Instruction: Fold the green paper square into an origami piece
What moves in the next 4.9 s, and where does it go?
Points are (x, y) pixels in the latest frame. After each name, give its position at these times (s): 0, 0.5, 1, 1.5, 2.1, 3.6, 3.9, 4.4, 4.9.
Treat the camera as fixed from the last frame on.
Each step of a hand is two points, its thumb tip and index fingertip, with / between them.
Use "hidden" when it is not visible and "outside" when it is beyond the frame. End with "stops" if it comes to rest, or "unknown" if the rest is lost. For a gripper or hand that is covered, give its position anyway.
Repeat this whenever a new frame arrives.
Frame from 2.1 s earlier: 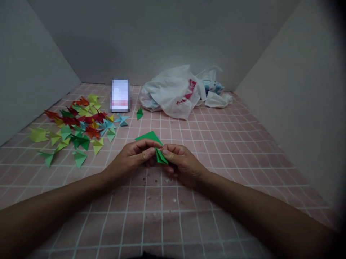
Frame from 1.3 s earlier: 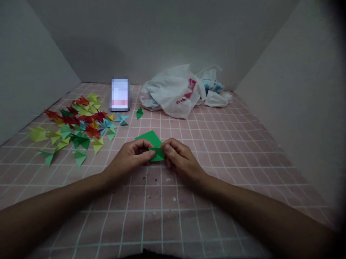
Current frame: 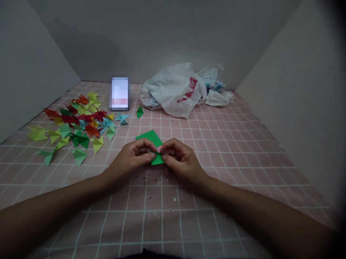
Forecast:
right hand: (160, 157)/(162, 153) (160, 158)/(160, 155) (161, 158)/(161, 155) (164, 158)/(163, 158) (165, 159)/(163, 162) (159, 155)/(161, 158) stops

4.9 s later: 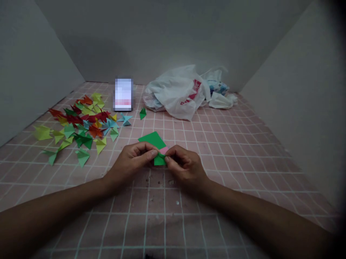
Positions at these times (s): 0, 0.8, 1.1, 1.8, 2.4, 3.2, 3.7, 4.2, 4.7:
left hand: (159, 152)/(157, 158) (161, 153)/(157, 159) (162, 156)/(159, 160) (161, 152)/(155, 155) (162, 153)/(157, 155) (165, 159)/(160, 156) (163, 155)/(158, 155) (164, 158)/(160, 157) (161, 154)/(158, 152)
right hand: (166, 158)/(165, 163) (165, 155)/(165, 162) (162, 158)/(165, 165) (162, 160)/(160, 167) (165, 158)/(162, 162) (165, 157)/(168, 161) (168, 151)/(169, 151) (166, 152)/(165, 158) (162, 158)/(162, 160)

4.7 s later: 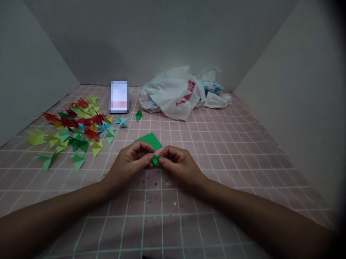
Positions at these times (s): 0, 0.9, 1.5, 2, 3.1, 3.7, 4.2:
small green folded origami paper: (156, 160) (157, 154) (156, 158) (157, 151) (159, 153) stops
right hand: (158, 159)/(158, 161) (159, 158)/(163, 162) (159, 160)/(160, 165) (163, 154)/(164, 153) (162, 155)/(167, 158) (162, 155)/(167, 158) (160, 157)/(165, 159)

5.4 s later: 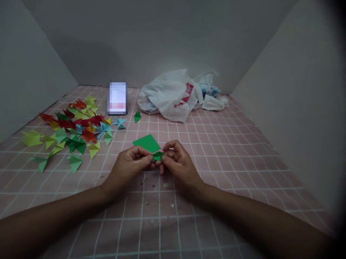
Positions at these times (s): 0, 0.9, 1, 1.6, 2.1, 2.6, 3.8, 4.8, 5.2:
small green folded origami paper: (158, 155) (152, 160) (154, 160) stops
left hand: (156, 157)/(150, 158) (152, 157)/(152, 156) (153, 156)/(152, 154) (155, 158)/(155, 160) (153, 156)/(152, 153) (152, 156)/(153, 158) (153, 156)/(154, 157) (155, 161)/(156, 162) (154, 158)/(155, 160)
right hand: (160, 157)/(165, 151) (157, 162)/(152, 162) (153, 165)/(151, 161) (159, 160)/(157, 162) (160, 159)/(157, 159) (162, 159)/(160, 164) (159, 160)/(160, 164) (160, 160)/(156, 164) (159, 158)/(158, 158)

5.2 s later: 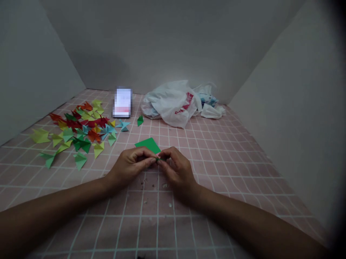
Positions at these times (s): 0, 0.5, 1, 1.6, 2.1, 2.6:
left hand: (155, 159)/(156, 161) (154, 156)/(155, 158) (154, 156)/(153, 160) (157, 161)/(151, 166) (159, 165)/(155, 164) (156, 155)/(148, 161)
right hand: (160, 160)/(159, 160) (159, 160)/(159, 162) (156, 164)/(160, 169) (157, 159)/(159, 164) (156, 159)/(161, 163) (159, 157)/(163, 162)

